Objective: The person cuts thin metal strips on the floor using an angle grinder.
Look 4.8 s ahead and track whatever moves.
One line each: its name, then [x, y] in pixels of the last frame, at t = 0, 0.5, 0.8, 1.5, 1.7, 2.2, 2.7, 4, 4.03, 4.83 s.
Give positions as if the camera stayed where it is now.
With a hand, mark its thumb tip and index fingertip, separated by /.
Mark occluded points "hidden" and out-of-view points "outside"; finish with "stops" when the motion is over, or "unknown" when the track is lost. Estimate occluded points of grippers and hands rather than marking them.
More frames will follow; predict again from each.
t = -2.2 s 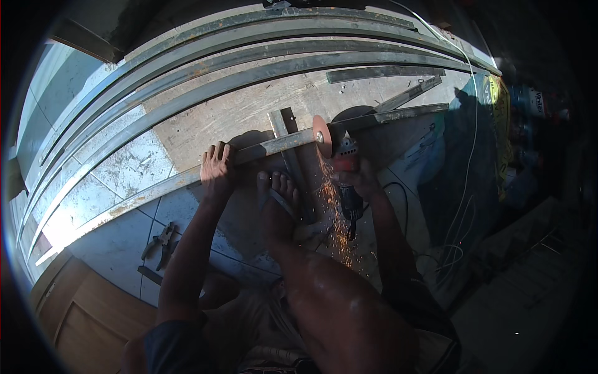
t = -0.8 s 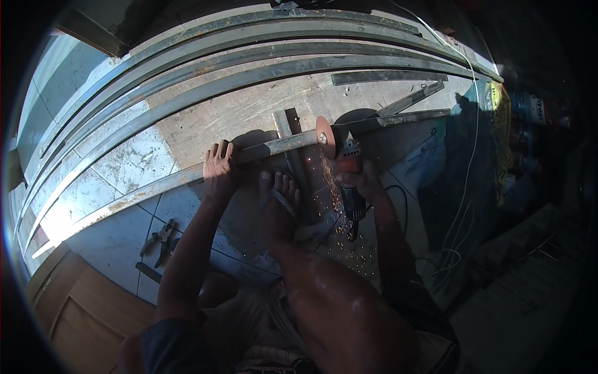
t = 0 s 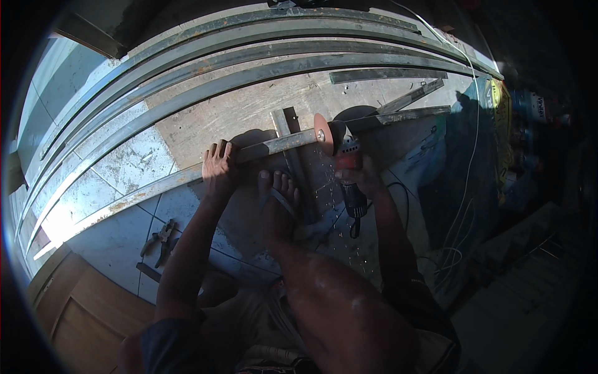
red and black angle grinder: [349, 166] [351, 166] [346, 166] [349, 164] [347, 163] [348, 161] [348, 161] [355, 184] [355, 184] [348, 170]
long thin metal strip: [195, 172] [195, 172] [193, 172] [196, 172] [194, 172] [195, 172] [195, 172] [196, 174] [196, 174] [218, 154]
left hand: [232, 156]/[231, 145] [234, 158]/[231, 145] [230, 158]/[226, 143] [234, 157]/[232, 145] [232, 155]/[231, 145] [233, 156]/[231, 146] [233, 154]/[232, 145] [243, 162]/[233, 150] [243, 162]/[234, 151] [266, 137]/[256, 131]
right hand: [340, 175]/[340, 156] [342, 174]/[343, 156] [338, 174]/[339, 158] [339, 173]/[340, 155] [338, 173]/[338, 155] [339, 170]/[339, 154] [339, 170]/[341, 153] [346, 191]/[348, 173] [345, 192]/[348, 174] [338, 173]/[343, 160]

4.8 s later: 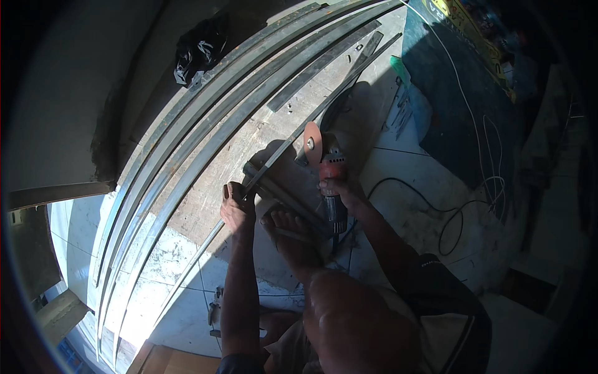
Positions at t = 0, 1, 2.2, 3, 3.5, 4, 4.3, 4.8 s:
red and black angle grinder: [332, 176] [323, 169] [321, 164] [323, 161] [322, 162] [323, 159] [323, 160] [322, 164]
left hand: [251, 188]/[240, 189] [248, 193]/[247, 183] stops
right hand: [322, 185]/[324, 169] [313, 177]/[314, 168] [312, 173]/[315, 160] [313, 173]/[313, 164] [312, 168]/[312, 166] [312, 169]/[313, 163] [312, 172]/[315, 163] [311, 176]/[316, 166]

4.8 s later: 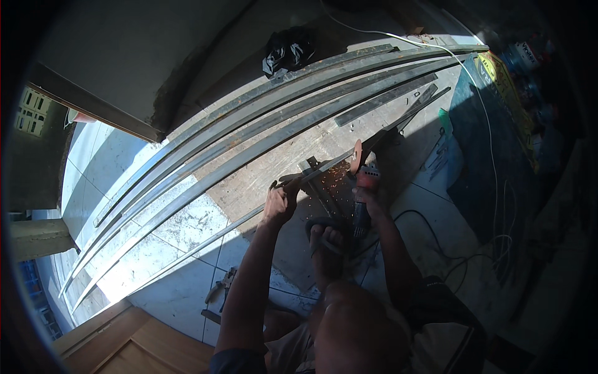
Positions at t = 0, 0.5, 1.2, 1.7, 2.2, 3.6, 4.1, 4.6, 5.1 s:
red and black angle grinder: [366, 183] [365, 184] [378, 185] [370, 188] [368, 185] [393, 191] [399, 191] [400, 192] [403, 193]
long thin metal strip: [262, 209] [260, 207] [265, 208] [263, 207] [264, 207] [276, 206] [265, 206] [268, 198] [272, 198]
left hand: [298, 187]/[302, 179] [298, 186]/[302, 179] [291, 194]/[292, 184] [259, 214]/[257, 205] [260, 213]/[257, 205] [282, 209]/[272, 205] [283, 193]/[273, 189] [278, 196]/[268, 192] [253, 218]/[247, 204]
right hand: [355, 190]/[361, 184] [354, 190]/[361, 182] [370, 190]/[373, 180] [363, 194]/[366, 184] [357, 190]/[362, 182] [383, 195]/[389, 182] [390, 196]/[395, 183] [390, 196]/[396, 185] [394, 197]/[399, 185]

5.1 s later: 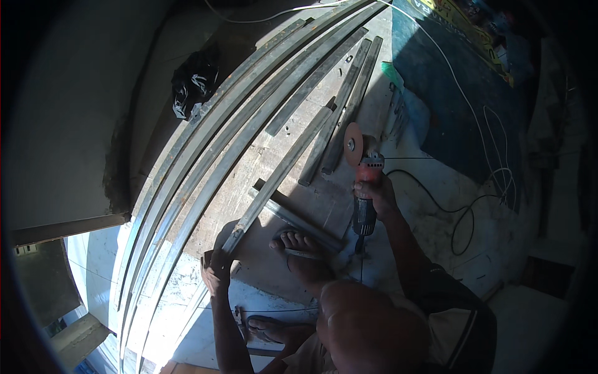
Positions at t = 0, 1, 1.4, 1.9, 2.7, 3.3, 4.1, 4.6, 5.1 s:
red and black angle grinder: [367, 179] [387, 175] [363, 183] [358, 187] [353, 189] [350, 190] [359, 184] stops
long thin metal strip: [230, 245] [229, 254] [229, 254] [229, 254] [229, 254] [229, 257] [236, 230] [252, 232] [251, 232]
short flat metal strip: [313, 79] [316, 90] [283, 127] [285, 157] [292, 157] [293, 156] [318, 108] [334, 105] [334, 106]
left hand: [233, 258]/[221, 248] [255, 169]/[252, 152] [236, 214]/[225, 206] [235, 238]/[221, 239] [243, 234]/[229, 235] [249, 234]/[235, 228] [261, 178]/[254, 174] [278, 177]/[268, 166] [279, 176]/[270, 165]
right hand: [357, 187]/[360, 170] [371, 183]/[370, 174] [355, 192]/[357, 181] [349, 195]/[352, 182] [342, 199]/[345, 184] [340, 200]/[343, 184] [347, 193]/[351, 176] stops

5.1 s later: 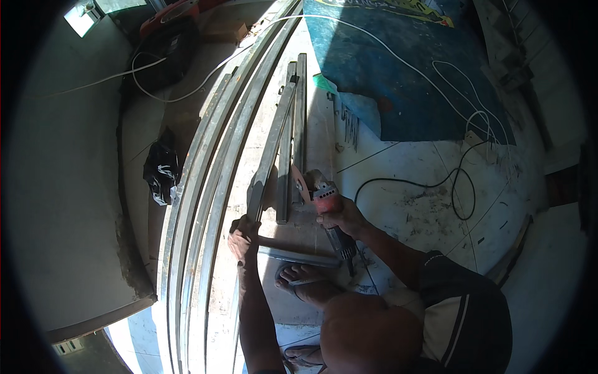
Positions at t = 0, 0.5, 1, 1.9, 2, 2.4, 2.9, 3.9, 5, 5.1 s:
red and black angle grinder: [328, 207] [329, 206] [328, 208] [329, 206] [329, 207] [327, 208] [326, 208] [329, 214] [291, 245] [291, 245]
long thin metal strip: [239, 283] [240, 282] [240, 283] [240, 283] [240, 283] [239, 282] [238, 283] [220, 337] [219, 350] [219, 350]
short flat metal strip: [271, 150] [272, 150] [272, 150] [271, 149] [270, 150] [270, 150] [270, 150] [250, 203] [247, 229] [247, 229]
left hand: [260, 224]/[249, 217] [260, 223]/[248, 217] [259, 224]/[249, 221] [259, 222]/[250, 219] [260, 222]/[249, 218] [259, 222]/[249, 219] [258, 223]/[248, 219] [249, 286]/[229, 281] [244, 297]/[234, 294] [244, 297]/[234, 294]
right hand: [320, 220]/[320, 204] [321, 219]/[321, 202] [320, 221]/[321, 204] [321, 220]/[321, 204] [321, 220]/[321, 204] [319, 221]/[319, 205] [319, 222]/[318, 205] [327, 226]/[322, 210] [295, 257]/[289, 245] [294, 257]/[289, 245]

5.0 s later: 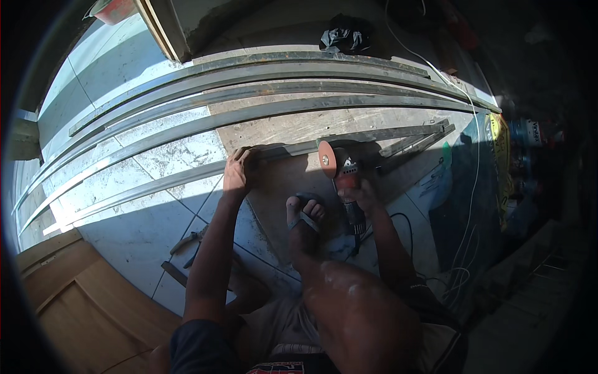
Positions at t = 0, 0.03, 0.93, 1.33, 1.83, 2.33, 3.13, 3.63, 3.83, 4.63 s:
red and black angle grinder: [348, 184] [348, 184] [346, 183] [348, 187] [345, 184] [344, 183] [362, 189] [363, 190] [365, 186] [362, 184]
long thin metal strip: [215, 169] [215, 169] [216, 168] [216, 167] [216, 168] [216, 169] [230, 159] [248, 166] [251, 166] [245, 167]
short flat metal strip: [349, 138] [350, 139] [349, 138] [349, 138] [349, 138] [348, 138] [382, 117] stops
left hand: [262, 163]/[258, 150] [262, 163]/[258, 150] [263, 163]/[259, 150] [263, 163]/[259, 151] [264, 163]/[258, 150] [262, 164]/[258, 150] [258, 159]/[257, 149] [279, 165]/[280, 152] [281, 164]/[281, 152] [283, 166]/[283, 152]
right hand: [341, 193]/[342, 182] [341, 193]/[342, 182] [338, 192]/[339, 180] [342, 196]/[344, 181] [338, 193]/[339, 179] [336, 191]/[337, 178] [357, 197]/[357, 181] [355, 196]/[359, 180] [357, 193]/[361, 175] [355, 193]/[356, 178]

